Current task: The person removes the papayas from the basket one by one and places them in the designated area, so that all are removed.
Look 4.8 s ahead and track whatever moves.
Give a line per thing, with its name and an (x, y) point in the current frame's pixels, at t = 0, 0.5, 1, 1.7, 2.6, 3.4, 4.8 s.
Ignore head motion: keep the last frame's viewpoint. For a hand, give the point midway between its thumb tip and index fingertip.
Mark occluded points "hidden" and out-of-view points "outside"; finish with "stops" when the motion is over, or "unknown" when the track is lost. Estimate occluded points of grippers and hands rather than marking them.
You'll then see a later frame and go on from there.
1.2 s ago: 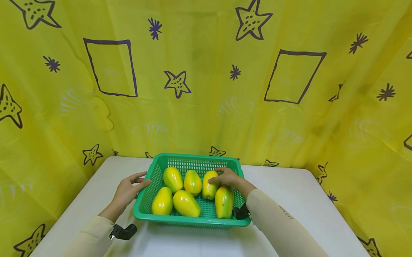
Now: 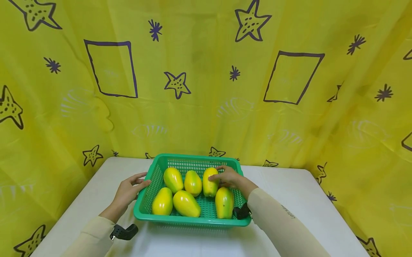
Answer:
yellow-green papaya: (210, 182) (210, 180) (210, 179) (217, 182) (224, 181) (232, 178) (257, 175)
right hand: (215, 175) (215, 173) (214, 171) (222, 173) (230, 173) (238, 170) (264, 168)

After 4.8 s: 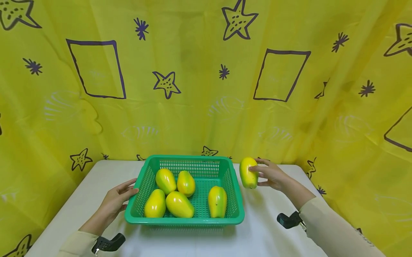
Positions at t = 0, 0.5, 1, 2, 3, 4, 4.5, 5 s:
yellow-green papaya: (248, 173) (249, 178) (249, 182) (250, 187) (249, 187) (260, 190) stops
right hand: (256, 165) (256, 170) (257, 174) (256, 179) (257, 178) (247, 172) (231, 177) (220, 186)

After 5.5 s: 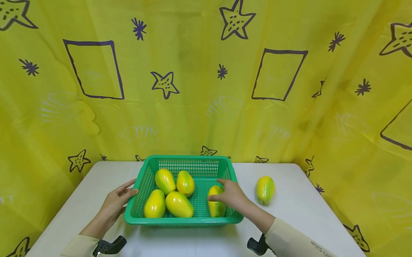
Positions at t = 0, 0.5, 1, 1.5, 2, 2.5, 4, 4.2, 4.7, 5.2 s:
yellow-green papaya: (216, 201) (216, 201) (213, 200) (211, 200) (209, 199) (208, 199) (207, 196) (207, 196) (209, 196) (211, 195)

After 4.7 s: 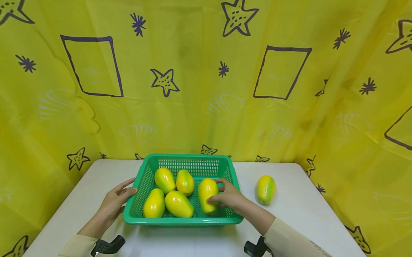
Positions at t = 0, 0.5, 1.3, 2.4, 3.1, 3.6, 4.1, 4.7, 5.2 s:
yellow-green papaya: (209, 196) (211, 195) (224, 193) (261, 184) (277, 184) (285, 188) (286, 191) (285, 194) (282, 193)
right hand: (214, 192) (219, 193) (232, 189) (270, 180) (287, 181) (294, 185) (295, 189) (293, 190) (289, 189)

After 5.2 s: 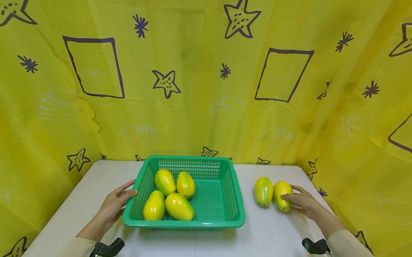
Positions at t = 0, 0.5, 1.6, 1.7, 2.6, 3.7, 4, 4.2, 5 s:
yellow-green papaya: (283, 196) (279, 193) hidden hidden (273, 193) stops

